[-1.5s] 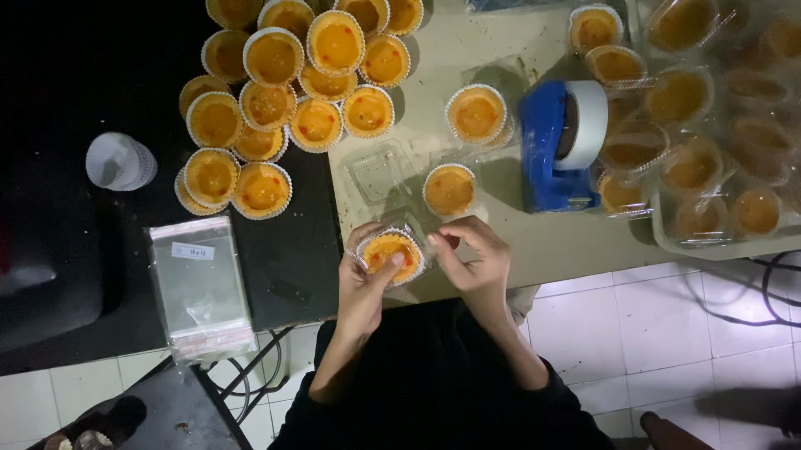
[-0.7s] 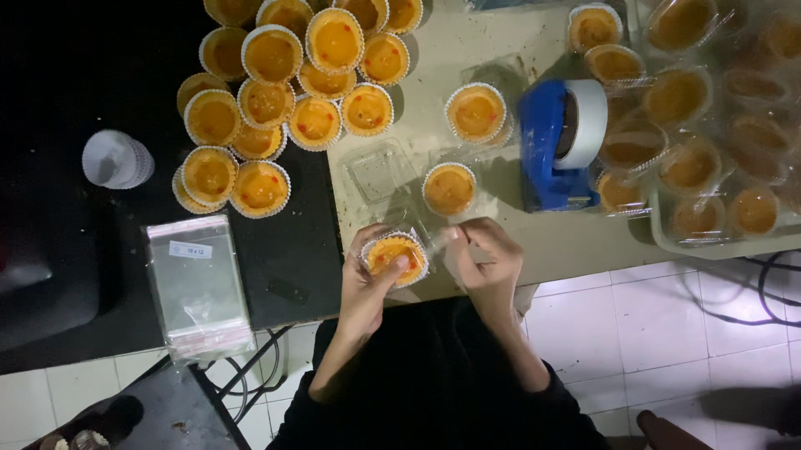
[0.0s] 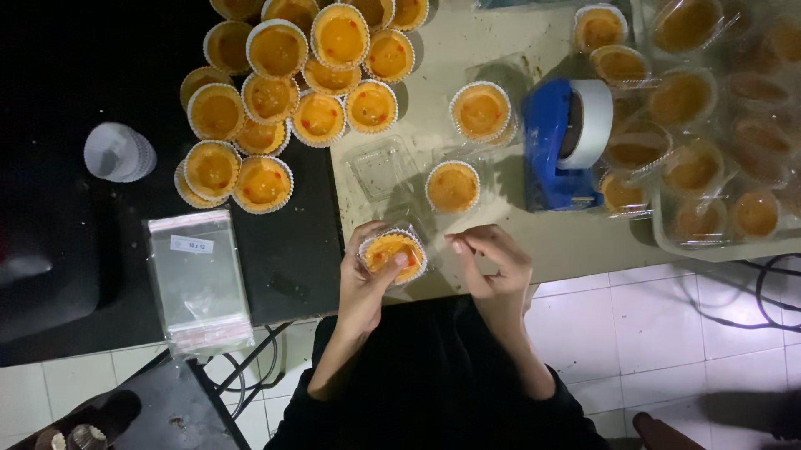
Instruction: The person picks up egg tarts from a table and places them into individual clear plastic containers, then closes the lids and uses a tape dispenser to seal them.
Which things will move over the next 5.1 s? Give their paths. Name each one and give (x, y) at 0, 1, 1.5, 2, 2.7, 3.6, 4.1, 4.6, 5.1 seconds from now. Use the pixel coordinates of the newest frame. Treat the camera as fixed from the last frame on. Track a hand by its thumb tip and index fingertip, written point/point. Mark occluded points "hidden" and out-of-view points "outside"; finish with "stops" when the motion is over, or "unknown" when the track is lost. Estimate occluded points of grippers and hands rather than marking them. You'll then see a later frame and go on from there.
right hand: (454, 242)/(454, 243) (439, 248)/(436, 245) (427, 245)/(430, 240) (432, 243)/(430, 239) (452, 240)/(441, 242) (433, 261)/(432, 261) (467, 255)/(468, 258) (418, 259)/(418, 252) (425, 260)/(424, 265)

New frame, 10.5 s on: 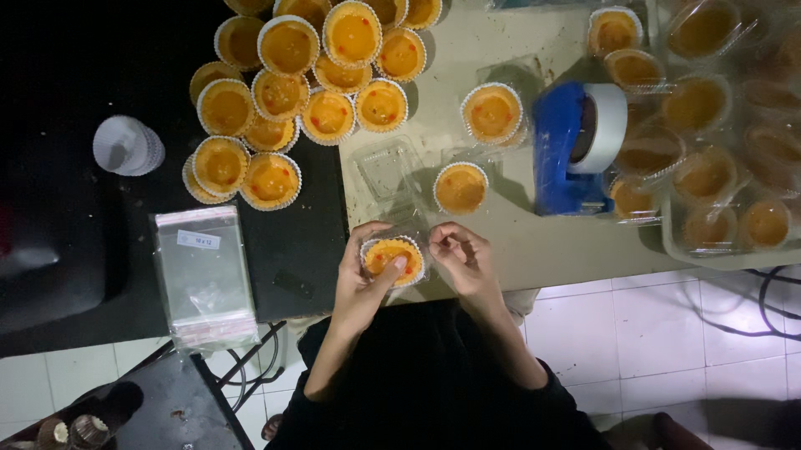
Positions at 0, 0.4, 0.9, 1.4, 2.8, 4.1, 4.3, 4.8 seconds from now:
egg tart in clear clamshell container: (392, 260) (391, 258) (396, 263) (386, 253) (381, 255) (391, 261) (395, 260) (476, 187)
left hand: (397, 264)/(382, 231) (395, 260)/(378, 231) (402, 266)/(386, 232) (389, 254)/(370, 228) (380, 257)/(361, 231) (392, 261)/(377, 228) (398, 261)/(382, 225) (389, 246)/(370, 209)
right hand: (433, 253)/(433, 251) (437, 258)/(437, 258) (435, 252)/(437, 252) (430, 260)/(431, 260) (425, 265)/(427, 261) (440, 281)/(439, 279) (435, 272)/(434, 270) (507, 215)/(495, 231)

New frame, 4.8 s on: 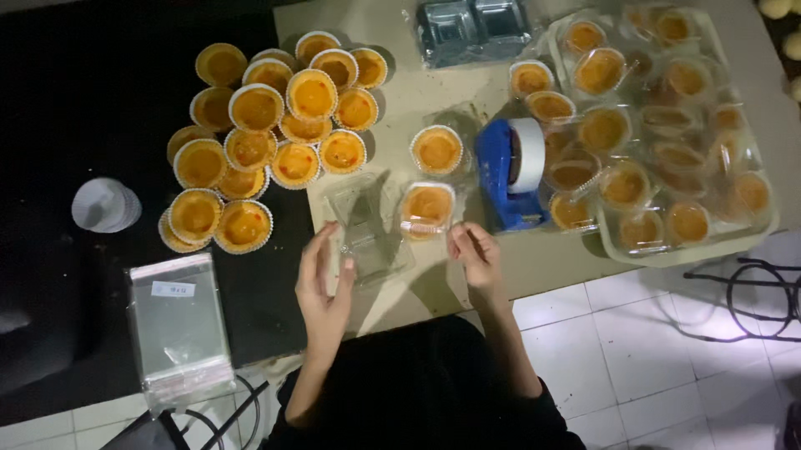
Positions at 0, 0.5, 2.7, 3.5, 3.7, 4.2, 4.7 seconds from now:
clear plastic clamshell container: (368, 231) (365, 232) (380, 250) (395, 254) (392, 255) (411, 173) (436, 199)
left hand: (353, 267)/(332, 234) (400, 293)/(389, 268) (391, 289)/(385, 282) (395, 337)/(392, 319) (397, 331)/(396, 317) (388, 297)/(387, 289) (337, 259)/(322, 256)
right hand: (460, 233)/(452, 249) (478, 245)/(467, 239) (399, 303)/(405, 265) (395, 328)/(394, 285) (396, 326)/(391, 285) (406, 293)/(406, 221) (466, 214)/(458, 185)

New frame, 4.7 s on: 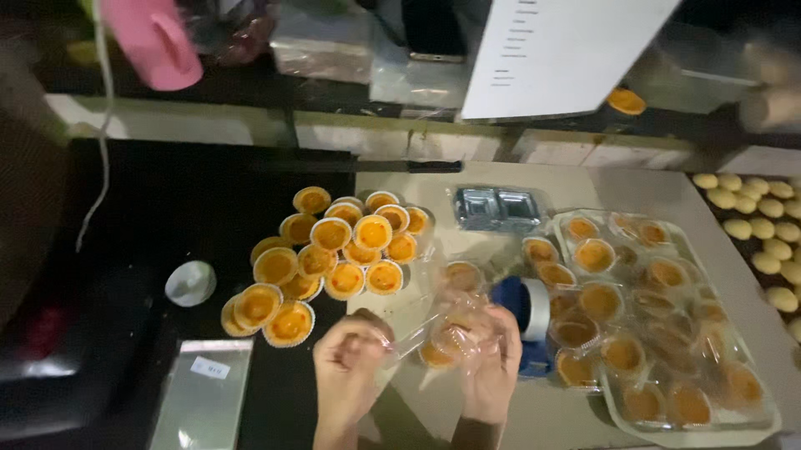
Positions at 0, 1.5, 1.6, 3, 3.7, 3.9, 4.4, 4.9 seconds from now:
egg tart in paper cup: (373, 233) (373, 233) (373, 233) (394, 218) (388, 212) (382, 206) (358, 216) (368, 207)
clear plastic clamshell container: (466, 328) (432, 321) (429, 323) (313, 197) (313, 196) (337, 198) (357, 209) (368, 206)
clear plastic clamshell container: (411, 328) (377, 262) (388, 267) hidden hidden hidden hidden hidden
left hand: (393, 352)/(386, 346) (322, 311)/(319, 314) (349, 302)/(355, 299) (294, 205)/(306, 193) (300, 207)/(311, 195) (319, 205)/(330, 195) (309, 208)/(332, 204) (363, 217)/(350, 192)
right hand: (494, 339)/(488, 316) (443, 319)/(429, 290) (439, 314)/(433, 287) (362, 257)/(370, 213) (374, 217)/(400, 192) (363, 220)/(398, 180) (354, 250)/(394, 186) (367, 250)/(405, 180)

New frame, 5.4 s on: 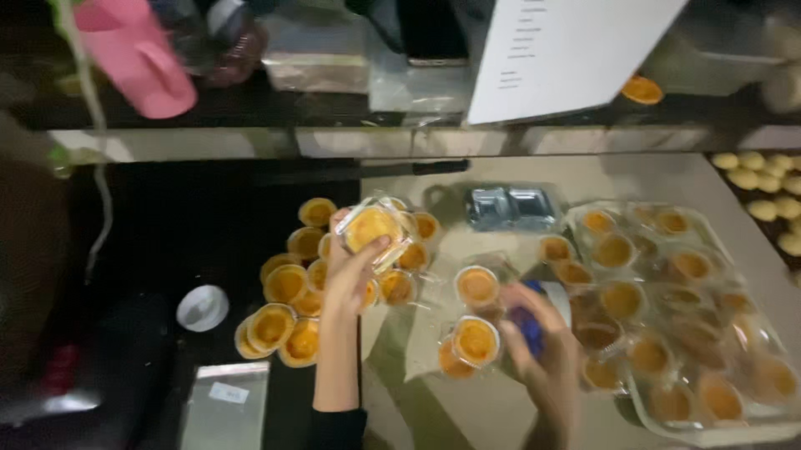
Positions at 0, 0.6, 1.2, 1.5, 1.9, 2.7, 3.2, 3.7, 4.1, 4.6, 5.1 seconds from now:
egg tart in paper cup: (372, 231) (458, 270) (455, 346) (438, 366) (423, 372) (426, 369) (432, 376) (475, 407) (500, 398) stops
clear plastic clamshell container: (374, 233) (452, 272) (451, 343) (437, 365) (424, 371) (430, 368) (433, 377) (474, 404) (500, 396) stops
clear plastic clamshell container: (419, 288) (419, 288) (419, 288) (419, 288) (419, 288) (419, 288) (419, 288) (419, 288) (410, 330) (408, 417) (357, 378)
strip of clear tape: hidden (553, 346) (539, 377) (512, 377) (456, 358) (457, 356) hidden hidden hidden hidden hidden
left hand: (389, 243)/(359, 215) (466, 258)/(447, 247) (464, 355)/(441, 320) (455, 376)/(428, 331) (440, 381)/(410, 332) (440, 374)/(410, 322) (442, 384)/(418, 328) (395, 340)/(378, 329) (377, 352)/(373, 353) (368, 434)/(370, 427) (370, 440)/(335, 354)
right hand: (504, 322)/(513, 283) (558, 355)/(555, 364) (535, 394)/(536, 413) (518, 392)/(514, 398) (466, 371)/(469, 371) (468, 362)/(470, 354) (463, 373)/(471, 339) (504, 404)/(506, 389) (527, 409)/(528, 395) (447, 393)/(442, 365) (382, 378)/(380, 353)

